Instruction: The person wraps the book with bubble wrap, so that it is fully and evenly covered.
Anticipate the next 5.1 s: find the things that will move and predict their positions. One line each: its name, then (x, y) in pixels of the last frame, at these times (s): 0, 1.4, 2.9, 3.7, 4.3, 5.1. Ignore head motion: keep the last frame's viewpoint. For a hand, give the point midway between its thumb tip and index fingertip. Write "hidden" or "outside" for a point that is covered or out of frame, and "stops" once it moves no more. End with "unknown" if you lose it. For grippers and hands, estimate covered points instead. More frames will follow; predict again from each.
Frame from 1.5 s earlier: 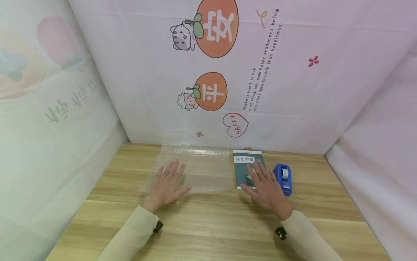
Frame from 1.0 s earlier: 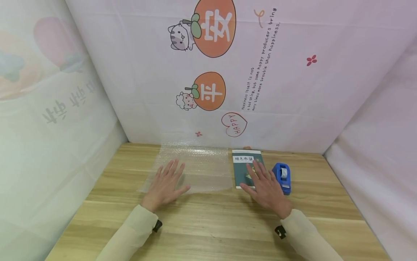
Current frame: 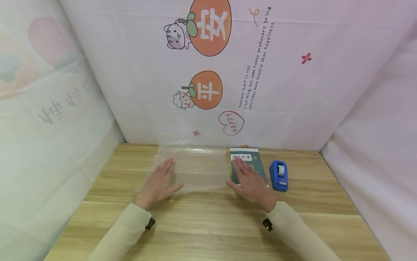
left hand: (182, 173) (175, 179) (181, 185) (175, 180) (173, 181) (174, 185)
right hand: (234, 171) (214, 180) (206, 182) (208, 184) (211, 184) (213, 180)

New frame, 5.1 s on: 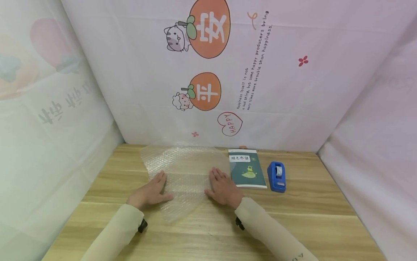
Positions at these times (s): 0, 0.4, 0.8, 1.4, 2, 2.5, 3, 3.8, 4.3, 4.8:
left hand: (173, 185) (173, 184) (173, 183) (173, 181) (175, 176) (185, 171) (204, 169) (231, 169) (237, 174) (240, 176)
right hand: (212, 181) (209, 182) (209, 182) (209, 178) (211, 174) (219, 168) (237, 167) (258, 170) (264, 169) (265, 171)

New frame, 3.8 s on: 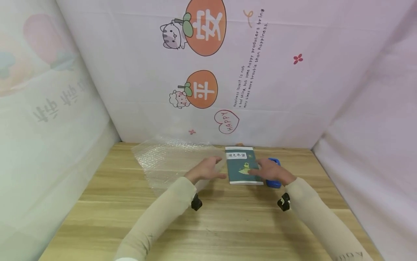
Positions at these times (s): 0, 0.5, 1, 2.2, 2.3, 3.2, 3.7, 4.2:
left hand: (228, 167) (233, 171) (236, 173) (235, 165) (236, 163) (238, 167) (234, 165) (232, 165)
right hand: (254, 167) (260, 166) (261, 168) (260, 171) stops

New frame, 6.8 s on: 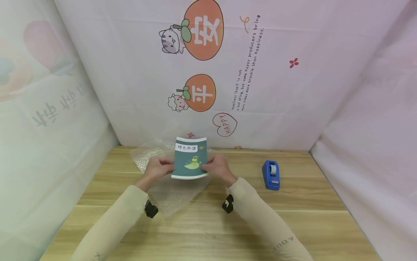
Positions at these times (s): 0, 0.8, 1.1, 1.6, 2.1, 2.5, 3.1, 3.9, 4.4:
teal book with leaf picture: (190, 158) (180, 161) (180, 162) (181, 165) stops
left hand: (179, 165) (168, 168) (169, 170) (169, 173) (169, 174) (168, 175) (166, 177) (164, 180) (164, 184)
right hand: (207, 168) (196, 171) (196, 172) (196, 175) (196, 177) (195, 177) (199, 175) (201, 176) (204, 182)

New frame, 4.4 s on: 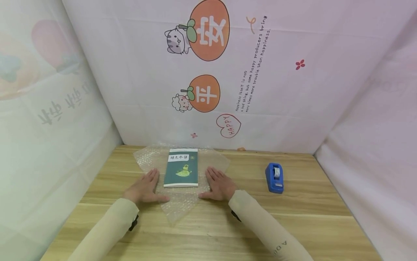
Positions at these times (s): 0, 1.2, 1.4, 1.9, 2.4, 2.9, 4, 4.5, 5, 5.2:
clear bubble wrap sheet: (181, 178) (201, 179) (205, 180) (212, 182) stops
teal book with leaf picture: (182, 167) (202, 169) (205, 170) (212, 171) stops
left hand: (167, 184) (188, 186) (191, 187) unknown
right hand: (207, 183) (227, 186) (231, 187) (239, 190) (242, 190) (249, 184) (268, 180) (261, 177) (254, 172) (252, 169)

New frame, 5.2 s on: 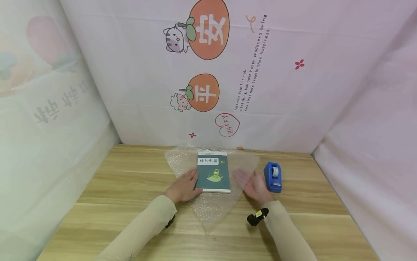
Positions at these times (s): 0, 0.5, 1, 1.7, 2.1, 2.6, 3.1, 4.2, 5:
clear bubble wrap sheet: (212, 181) (211, 180) (206, 181) stops
right hand: (251, 168) (246, 160) (238, 160) (226, 164) (224, 168) (221, 170) (219, 173) (220, 174) (222, 190)

